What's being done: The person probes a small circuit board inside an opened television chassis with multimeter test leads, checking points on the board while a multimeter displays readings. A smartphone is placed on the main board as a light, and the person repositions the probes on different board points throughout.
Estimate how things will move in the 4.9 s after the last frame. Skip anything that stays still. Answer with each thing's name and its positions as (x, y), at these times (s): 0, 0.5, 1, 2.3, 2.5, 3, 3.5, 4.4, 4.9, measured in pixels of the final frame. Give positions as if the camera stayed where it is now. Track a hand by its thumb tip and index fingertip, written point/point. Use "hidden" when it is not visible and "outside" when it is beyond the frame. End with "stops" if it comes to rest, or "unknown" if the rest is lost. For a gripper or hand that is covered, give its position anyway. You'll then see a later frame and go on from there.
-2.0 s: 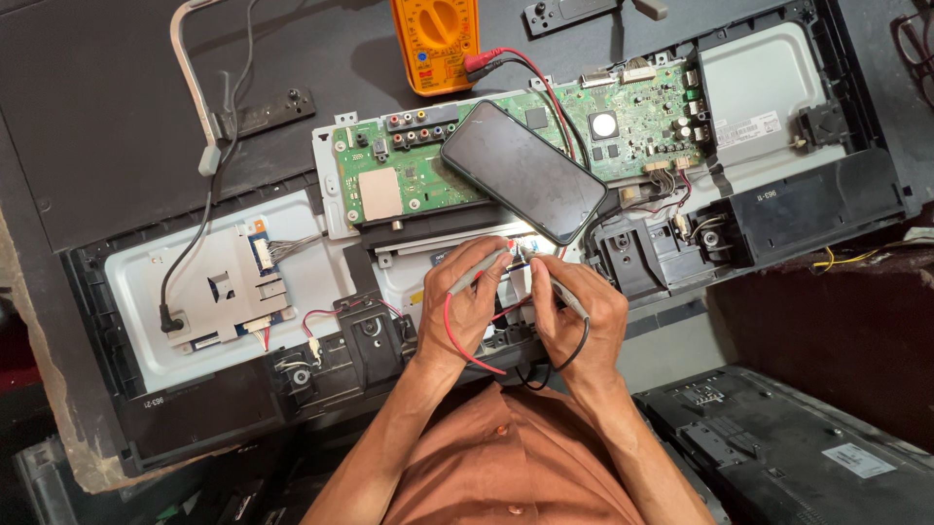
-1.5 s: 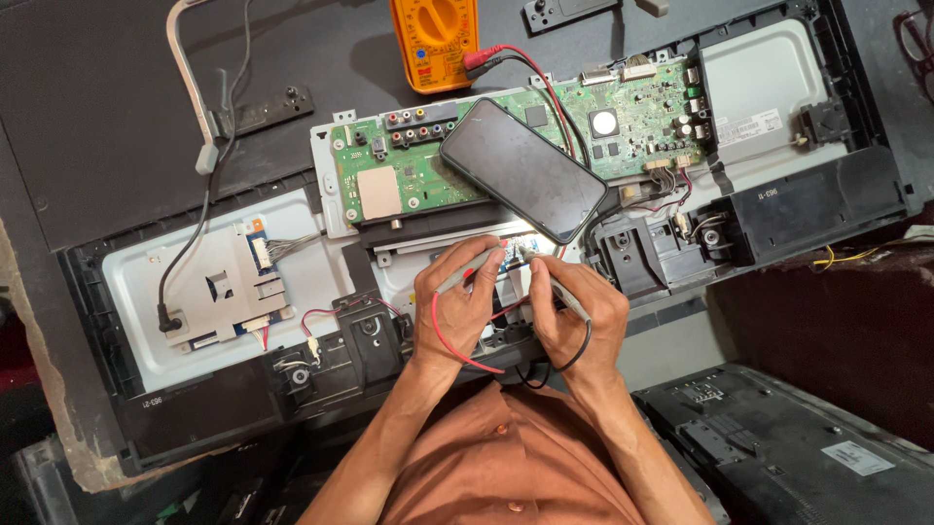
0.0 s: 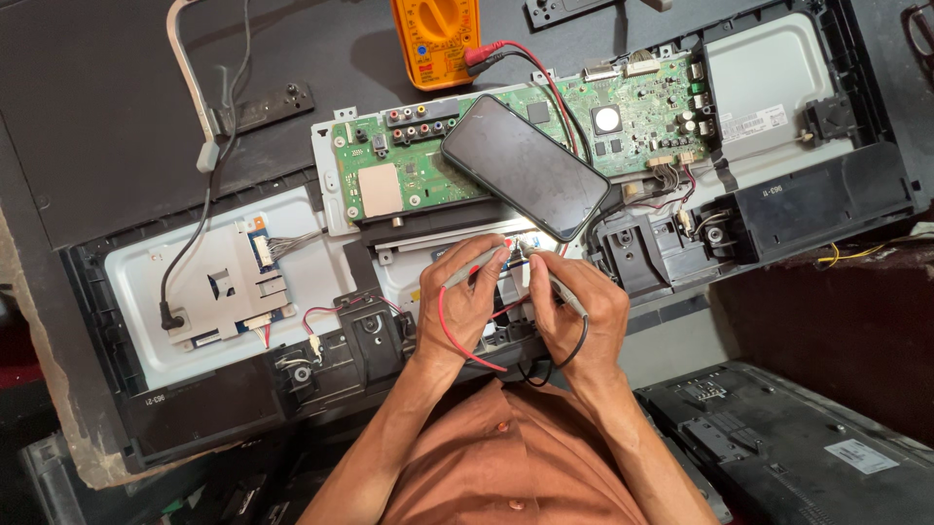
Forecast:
grey test probe with red lead: (474, 265) (474, 265) (473, 263) (571, 326) (568, 324) (571, 297) (559, 293) stops
grey test probe with black lead: (560, 287) (560, 287) (562, 291) (508, 299) (493, 278) (480, 289) (494, 282) stops
left hand: (503, 254)/(497, 239) (502, 255)/(497, 240) (503, 253)/(497, 238) (486, 308)/(511, 271) (496, 295)/(503, 270) (492, 284)/(490, 259) (505, 282)/(500, 254) stops
right hand: (535, 260)/(538, 253) (535, 260)/(538, 253) (539, 261)/(539, 253) (544, 286)/(545, 273) (541, 283)/(540, 265) (546, 275)/(546, 258) (535, 273)/(535, 256) stops

